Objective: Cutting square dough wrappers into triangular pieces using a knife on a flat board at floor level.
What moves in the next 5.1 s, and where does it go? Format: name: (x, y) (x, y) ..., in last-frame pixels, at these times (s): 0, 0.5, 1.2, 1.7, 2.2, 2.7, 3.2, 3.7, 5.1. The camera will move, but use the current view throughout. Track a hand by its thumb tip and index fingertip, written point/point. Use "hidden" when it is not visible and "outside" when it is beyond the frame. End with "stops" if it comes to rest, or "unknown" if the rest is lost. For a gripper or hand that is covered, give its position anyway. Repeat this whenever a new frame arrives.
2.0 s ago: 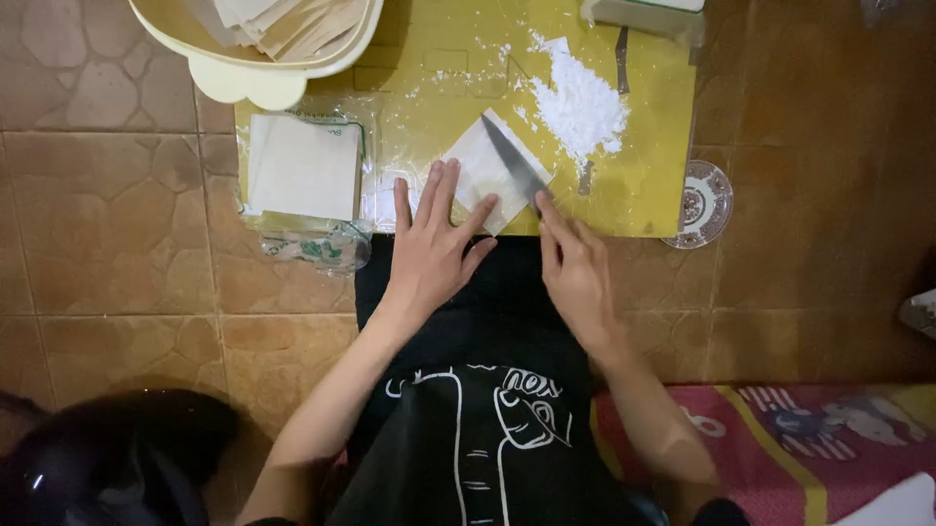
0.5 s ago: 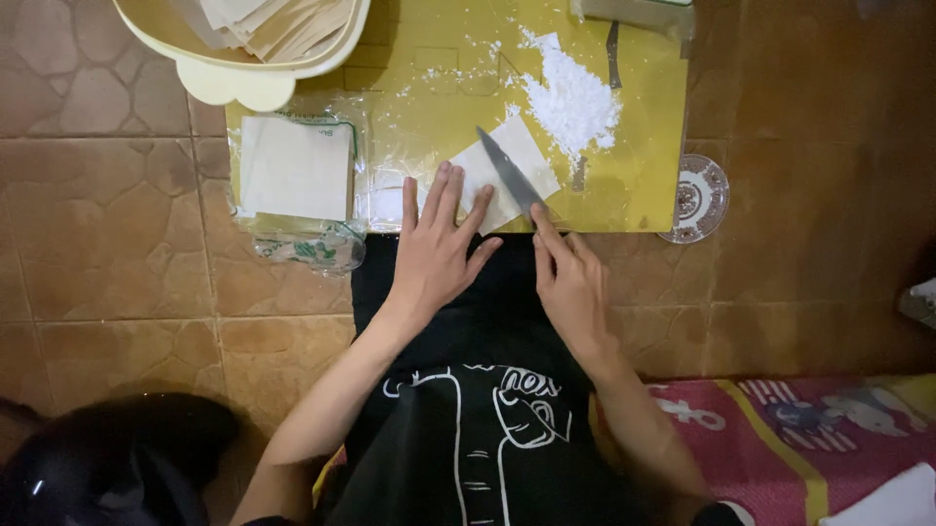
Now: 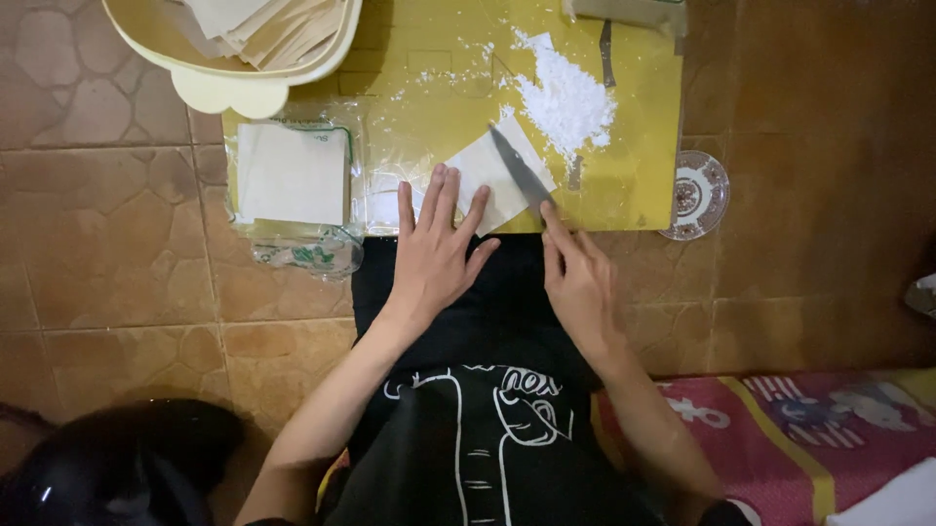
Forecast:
kitchen knife: (528, 181) (540, 175) (547, 165) (500, 186) (512, 176) (510, 170) (510, 167) (553, 169) (547, 154)
left hand: (502, 240)/(489, 188) (501, 238)/(490, 189) (498, 238)/(488, 189) (498, 239)/(486, 190) (496, 239)/(486, 190) (496, 239)/(486, 190) (495, 240)/(487, 191) (502, 224)/(488, 169) (495, 214)/(482, 160)
right hand: (549, 242)/(539, 207) (557, 231)/(548, 197) (568, 224)/(562, 188) (528, 235)/(515, 205) (539, 231)/(530, 200) (534, 227)/(527, 195) (540, 221)/(529, 187) (578, 225)/(567, 189) (572, 213)/(566, 179)

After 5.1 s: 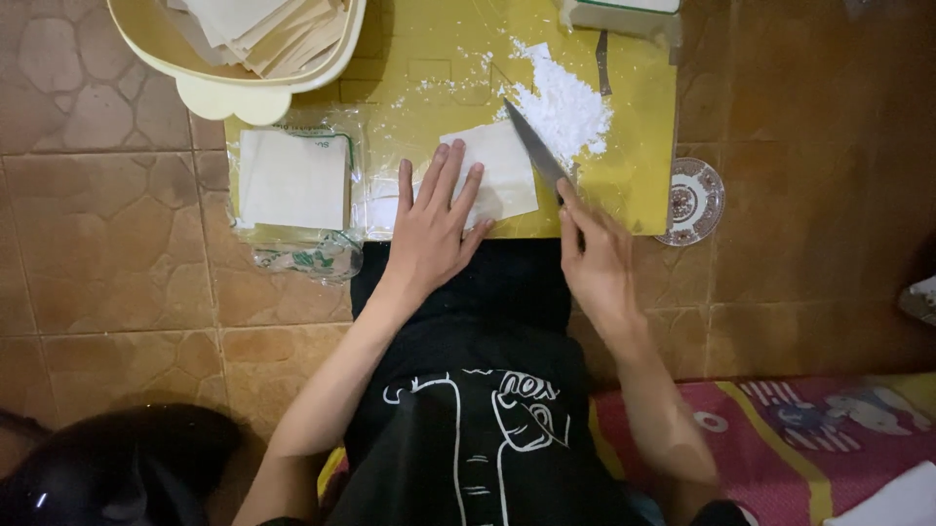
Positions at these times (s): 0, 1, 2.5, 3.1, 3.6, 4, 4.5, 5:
kitchen knife: (544, 159) (552, 166) (516, 177) (508, 177) (523, 165) (552, 158) (522, 183) (531, 179)
left hand: (494, 219)/(480, 165) (499, 228)/(480, 178) (505, 241)/(486, 190) stops
right hand: (569, 218)/(563, 184) (576, 226)/(570, 191) (538, 231)/(531, 200) (533, 230)/(527, 197) (544, 223)/(539, 188) (573, 215)/(567, 180) (548, 236)/(536, 203) (555, 230)/(547, 197)

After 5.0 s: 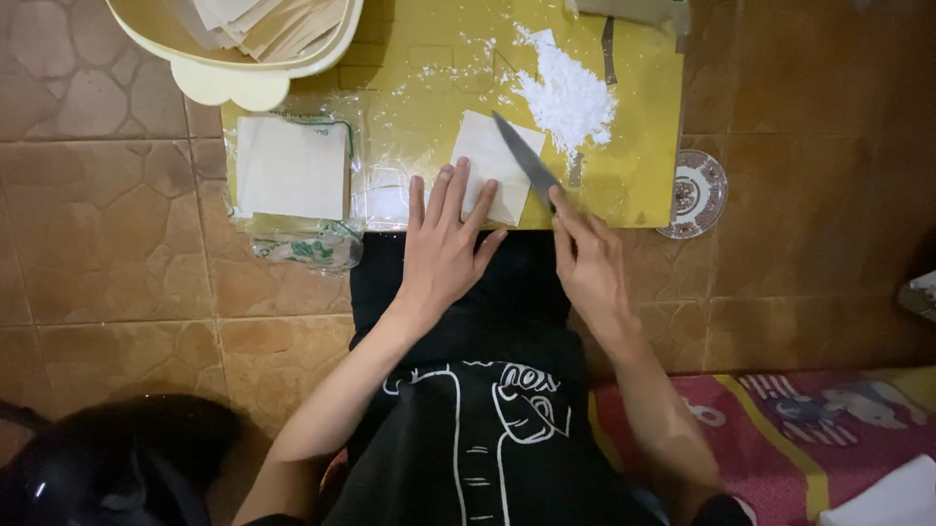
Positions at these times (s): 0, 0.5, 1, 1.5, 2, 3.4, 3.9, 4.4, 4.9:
kitchen knife: (535, 171) (546, 172) (545, 174) (564, 158) (513, 172) (542, 159) (553, 158) (518, 184) (538, 180)
left hand: (508, 232)/(495, 183) (506, 230)/(495, 183) (505, 230)/(496, 182) (504, 232)/(496, 184) (503, 229)/(495, 189) (499, 234)/(495, 189) (487, 210)/(474, 167) (497, 239)/(493, 195) (495, 238)/(494, 196)
right hand: (559, 223)/(551, 189) (565, 223)/(556, 188) (568, 228)/(560, 196) (586, 218)/(580, 183) (540, 230)/(531, 197) (561, 213)/(555, 180) (575, 221)/(567, 183) (542, 236)/(534, 200) (560, 233)/(551, 199)

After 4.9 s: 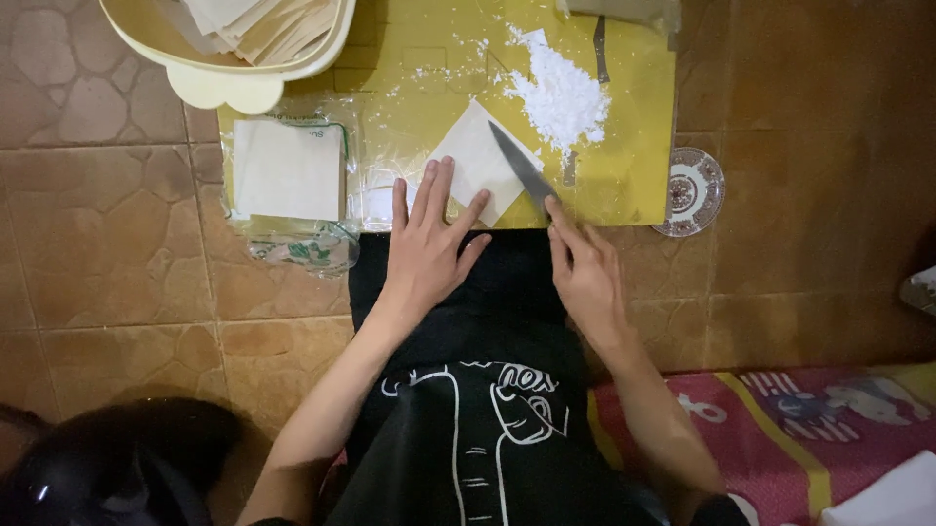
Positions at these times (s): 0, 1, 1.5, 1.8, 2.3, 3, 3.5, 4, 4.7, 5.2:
kitchen knife: (532, 178) (496, 188) (514, 176) (527, 169) (554, 154) (487, 205) (492, 194) (519, 174) (540, 157) (517, 186)
left hand: (491, 236)/(488, 194) (491, 243)/(474, 199) (489, 244)/(474, 199) (490, 243)/(475, 198) (488, 243)/(474, 198) (471, 232)/(466, 204) (478, 235)/(465, 204) (477, 232)/(464, 205) (478, 240)/(467, 206) (477, 247)/(471, 213)
right hand: (554, 230)/(545, 197) (525, 235)/(512, 204) (540, 229)/(529, 198) (547, 223)/(539, 191) (575, 207)/(572, 176) (516, 256)/(504, 223) (519, 251)/(511, 219) (538, 231)/(531, 198) (563, 214)/(558, 180) (541, 231)/(531, 200)

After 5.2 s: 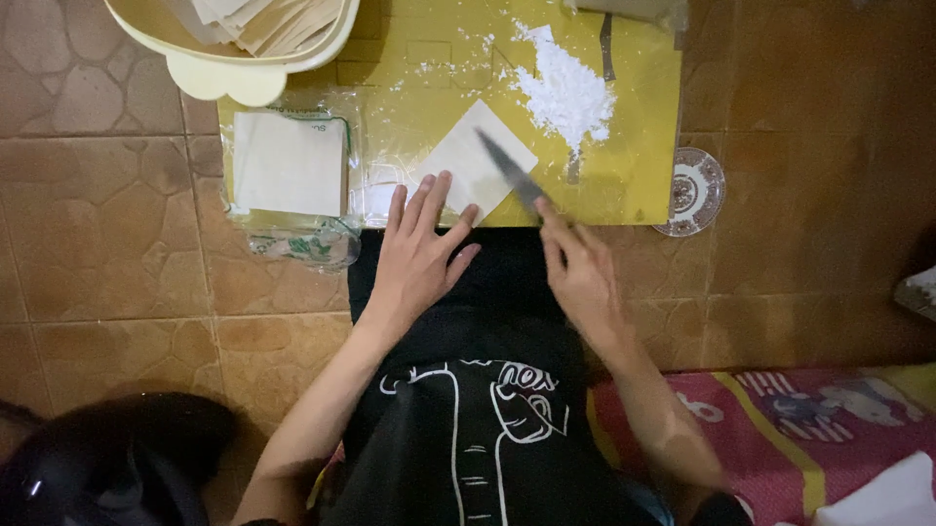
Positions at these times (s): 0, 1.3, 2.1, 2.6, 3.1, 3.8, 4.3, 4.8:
kitchen knife: (522, 184) (537, 172) (602, 143) (539, 173) (499, 176) stops
square dough wrapper: (475, 162) (474, 163) (473, 145) (458, 154) (454, 154) (469, 183) (480, 187) (478, 187)
left hand: (480, 245)/(475, 211) (474, 244)/(476, 213) (438, 130)/(449, 129) (460, 211)/(443, 183) (471, 224)/(463, 188) (490, 240)/(484, 203) (493, 236)/(481, 192) (494, 236)/(480, 192)
right hand: (545, 230)/(535, 199) (560, 225)/(551, 192) (620, 207)/(612, 168) (567, 230)/(554, 195) (526, 229)/(515, 195) stops

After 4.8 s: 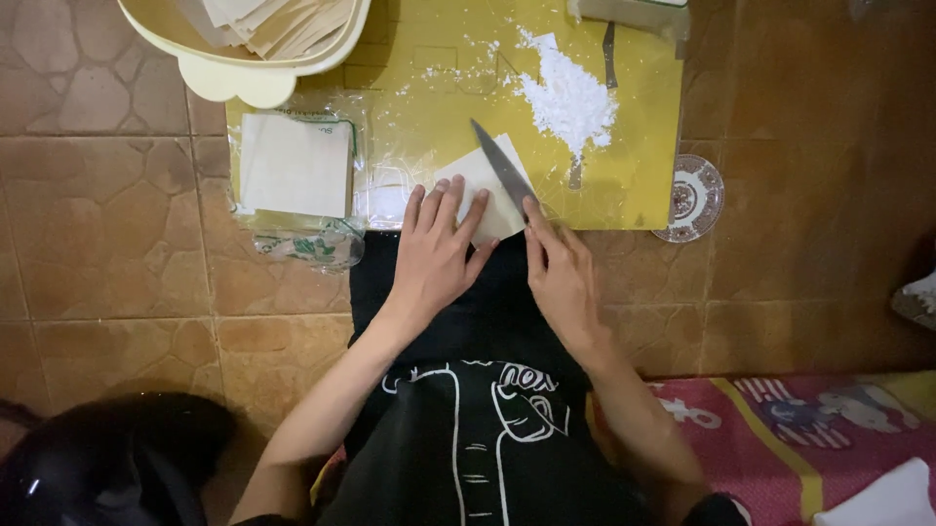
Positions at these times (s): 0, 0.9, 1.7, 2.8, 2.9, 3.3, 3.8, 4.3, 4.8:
kitchen knife: (510, 177) (510, 183) (533, 172) (491, 204) (503, 195) (523, 182) (528, 180) (494, 191) (484, 192)
square dough wrapper: (483, 190) (494, 166) (494, 166) (483, 161) stops
left hand: (498, 239)/(485, 195) (502, 237)/(487, 188) (496, 244)/(487, 206) (481, 254)/(476, 220) (480, 254)/(477, 221) (479, 254)/(476, 220) (479, 255)/(476, 219) (471, 251)/(472, 219) (471, 251)/(471, 220)
right hand: (529, 231)/(525, 199) (540, 240)/(531, 208) (549, 229)/(545, 197) (519, 254)/(511, 223) (529, 250)/(520, 217) (544, 236)/(536, 205) (550, 234)/(545, 203) (523, 247)/(512, 218) (511, 243)/(503, 211)

